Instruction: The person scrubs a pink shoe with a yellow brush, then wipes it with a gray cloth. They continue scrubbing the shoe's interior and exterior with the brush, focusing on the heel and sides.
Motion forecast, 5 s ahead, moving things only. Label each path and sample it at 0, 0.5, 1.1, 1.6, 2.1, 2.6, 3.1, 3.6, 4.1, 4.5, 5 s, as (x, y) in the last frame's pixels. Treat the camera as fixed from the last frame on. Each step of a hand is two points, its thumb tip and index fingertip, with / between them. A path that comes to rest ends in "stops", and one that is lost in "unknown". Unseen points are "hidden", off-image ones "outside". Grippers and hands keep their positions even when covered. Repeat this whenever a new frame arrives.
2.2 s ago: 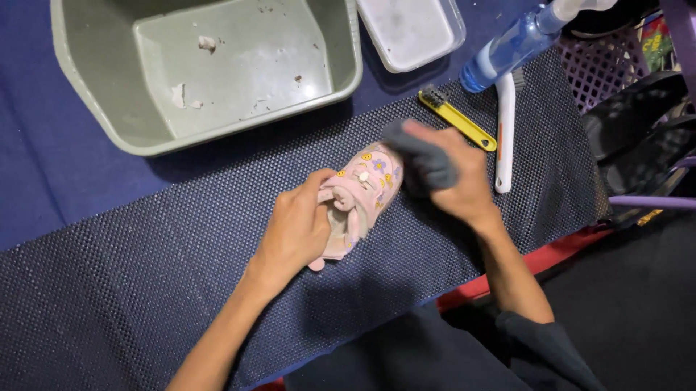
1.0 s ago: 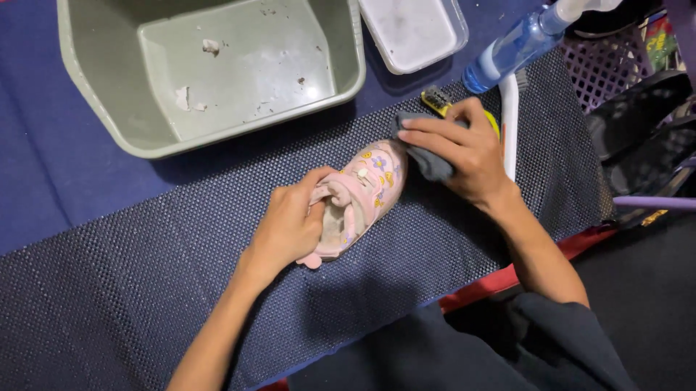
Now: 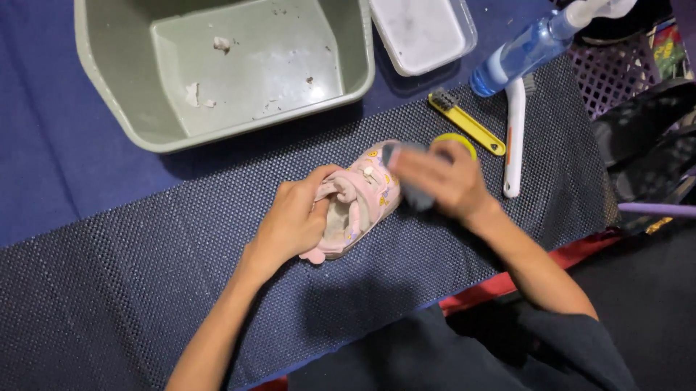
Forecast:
gray cloth: (411, 177) (426, 156) (419, 203) (424, 188) (418, 208) (410, 214) (399, 219) (403, 205) (406, 217) (409, 225) (380, 255)
yellow and black scrub brush: (454, 147) hidden hidden hidden (458, 174) (454, 189) (447, 198) (455, 187) (448, 185) (431, 179) (440, 196)
right hand: (421, 175)/(396, 166) (413, 156)/(405, 136) (404, 206)/(392, 187) (409, 186)/(398, 169) (403, 214)/(396, 196) (396, 237)/(389, 205) (396, 223)/(389, 197) (392, 220)/(384, 188) (397, 228)/(388, 202) (406, 228)/(388, 211) (387, 256)/(361, 243)

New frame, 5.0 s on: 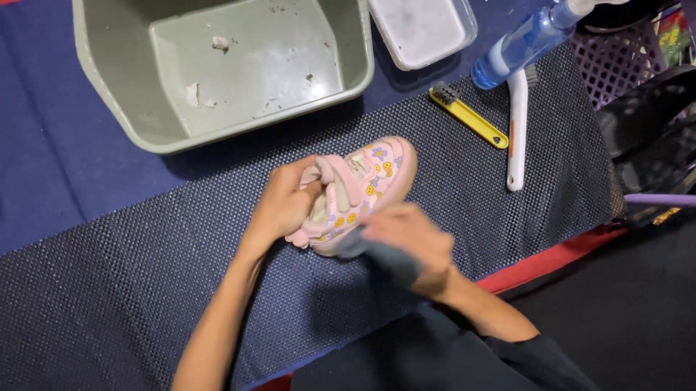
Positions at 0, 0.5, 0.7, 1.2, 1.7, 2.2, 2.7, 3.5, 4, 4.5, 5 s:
gray cloth: (383, 252) (417, 221) (464, 172) (387, 255) (365, 259) (362, 265) (359, 248) (367, 275) (359, 265) (400, 225) (352, 267)
yellow and black scrub brush: (443, 192) (452, 208) (456, 214) (393, 204) (401, 203) (401, 208) hidden hidden (390, 213) stops
left hand: (321, 183)/(337, 171) (321, 182)/(337, 171) (323, 188)/(336, 178) (322, 191)/(333, 182) (317, 193)/(329, 186) (321, 195)/(333, 189) (321, 200)/(339, 172) (323, 199)/(340, 173) (323, 198)/(341, 179) (326, 199)/(342, 175) (317, 192)/(332, 181)
right hand: (390, 253)/(364, 240) (402, 214)/(400, 200) (460, 164)/(471, 133) (363, 229)/(356, 222) (351, 265)/(340, 235) (351, 254)/(338, 242) (347, 247)/(344, 218) (349, 276)/(341, 243) (352, 269)/(344, 243) (386, 224)/(384, 198) (343, 262)/(331, 254)

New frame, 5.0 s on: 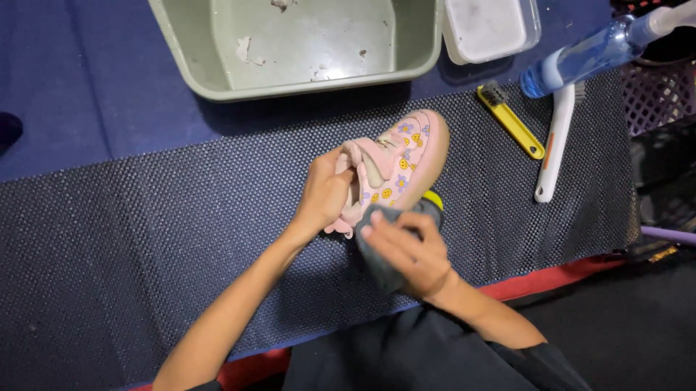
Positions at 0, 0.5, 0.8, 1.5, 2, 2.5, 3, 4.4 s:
pink child's shoe: (391, 169) (392, 173) (390, 171) (391, 171) (392, 172) (391, 171) (391, 170) (407, 192)
gray cloth: (386, 248) (405, 249) (384, 252) (376, 255) (379, 255) (385, 249) (393, 245) (464, 196)
yellow and black scrub brush: (432, 202) (428, 200) (428, 208) (429, 220) (429, 217) (432, 207) (434, 205) (479, 155)
left hand: (352, 170)/(368, 162) (352, 172)/(369, 164) (356, 170)/(373, 162) (351, 173)/(368, 162) (353, 173)/(370, 165) (353, 171)/(366, 165) (352, 171)/(366, 165) (374, 182)/(396, 174)
right hand: (378, 242)/(366, 232) (403, 247)/(384, 239) (359, 251)/(356, 247) (360, 250)/(353, 246) (357, 257)/(354, 254) (372, 253)/(365, 245) (377, 251)/(367, 246) (459, 190)/(451, 172)

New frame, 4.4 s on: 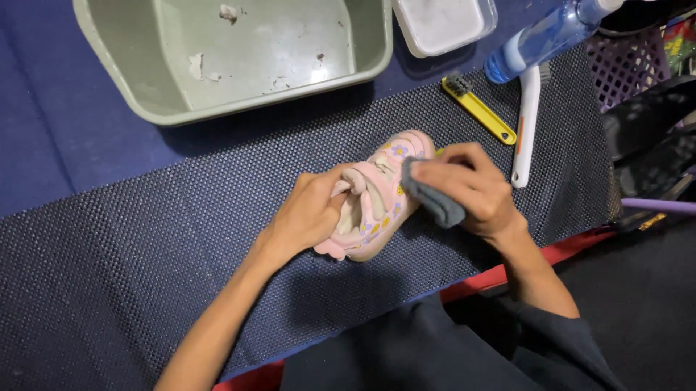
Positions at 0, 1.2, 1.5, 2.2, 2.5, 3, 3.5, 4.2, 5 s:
pink child's shoe: (377, 195) (366, 209) (365, 209) (367, 209) (361, 208) (363, 206) (365, 207) (352, 200) (350, 202)
gray cloth: (431, 195) (435, 196) (432, 203) (422, 223) (426, 229) (437, 190) (439, 183) (438, 187) (440, 162)
yellow and black scrub brush: (440, 153) hidden hidden (447, 178) (443, 180) (443, 159) (444, 154) (446, 148) (447, 198)
left hand: (343, 189)/(364, 179) (320, 215)/(351, 183) (322, 215)/(349, 183) (321, 215)/(349, 184) (315, 203)/(348, 178) (320, 207)/(353, 180) (320, 210)/(353, 182) (317, 187)/(349, 166) (315, 189)/(339, 176)
right hand: (424, 190)/(415, 173) (428, 183)/(422, 180) (422, 195)/(413, 188) (414, 221)/(400, 214) (419, 229)/(404, 219) (433, 188)/(421, 173) (434, 182)/(426, 161) (438, 171)/(425, 167) (422, 158)/(422, 139)

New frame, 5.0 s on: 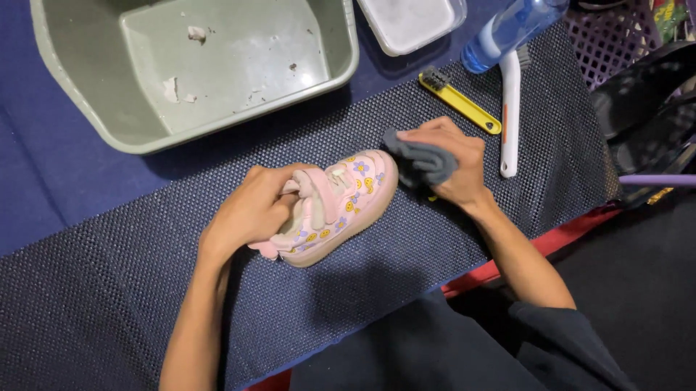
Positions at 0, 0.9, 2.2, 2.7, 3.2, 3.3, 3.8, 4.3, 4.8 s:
gray cloth: (421, 160) (404, 204) (403, 204) (393, 210) (390, 222) (402, 207) (380, 236) (315, 296) (315, 303)
yellow and black scrub brush: (431, 195) (412, 165) (425, 166) (404, 171) (403, 180) (404, 181) (404, 187) (358, 253) (347, 254)
left hand: (298, 197)/(322, 182) (296, 195)/(327, 172) (299, 198)/(323, 176) (297, 201)/(325, 175) (297, 199)/(324, 172) (296, 199)/(326, 172) (293, 200)/(323, 178) (286, 203)/(320, 178) (297, 203)/(316, 195)
right hand: (402, 158)/(401, 138) (395, 201)/(384, 190) (395, 207)/(382, 189) (383, 216)/(373, 200) (380, 222)/(368, 214) (392, 198)/(380, 192) (370, 247)/(356, 233) (298, 305)/(277, 298) (312, 310)/(292, 298)

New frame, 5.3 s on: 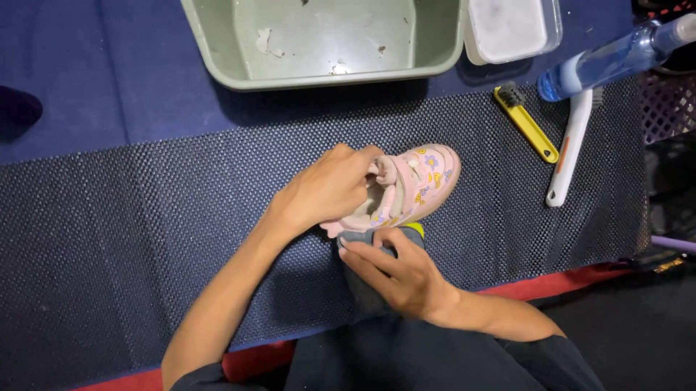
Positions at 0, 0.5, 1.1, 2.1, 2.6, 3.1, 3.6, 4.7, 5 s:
pink child's shoe: (402, 189) (401, 181) (406, 160) (406, 156) (400, 165) (395, 161) (398, 152) (410, 155) (410, 159)
gray cloth: (370, 272) (416, 257) (400, 251) (422, 238) (457, 219) (443, 238) (418, 232) (413, 259) (413, 259)
yellow and black scrub brush: (413, 230) (434, 218) (433, 210) (438, 192) (462, 179) (422, 245) (450, 194) (455, 215) (450, 216)
left hand: (359, 178)/(376, 167) (358, 177)/(370, 162) (374, 187)/(375, 161) (364, 181)/(374, 152) (360, 181)/(372, 148) (361, 155)/(371, 137) (365, 155)/(366, 155) (371, 159)/(376, 161) (370, 160)/(379, 161)
right hand: (355, 259)/(345, 251) (413, 263)/(398, 237) (383, 255)/(373, 251) (414, 245)/(402, 234) (442, 214)/(442, 192) (423, 239)/(418, 210) (393, 244)/(386, 242) (395, 256)/(385, 239) (406, 260)/(392, 247)

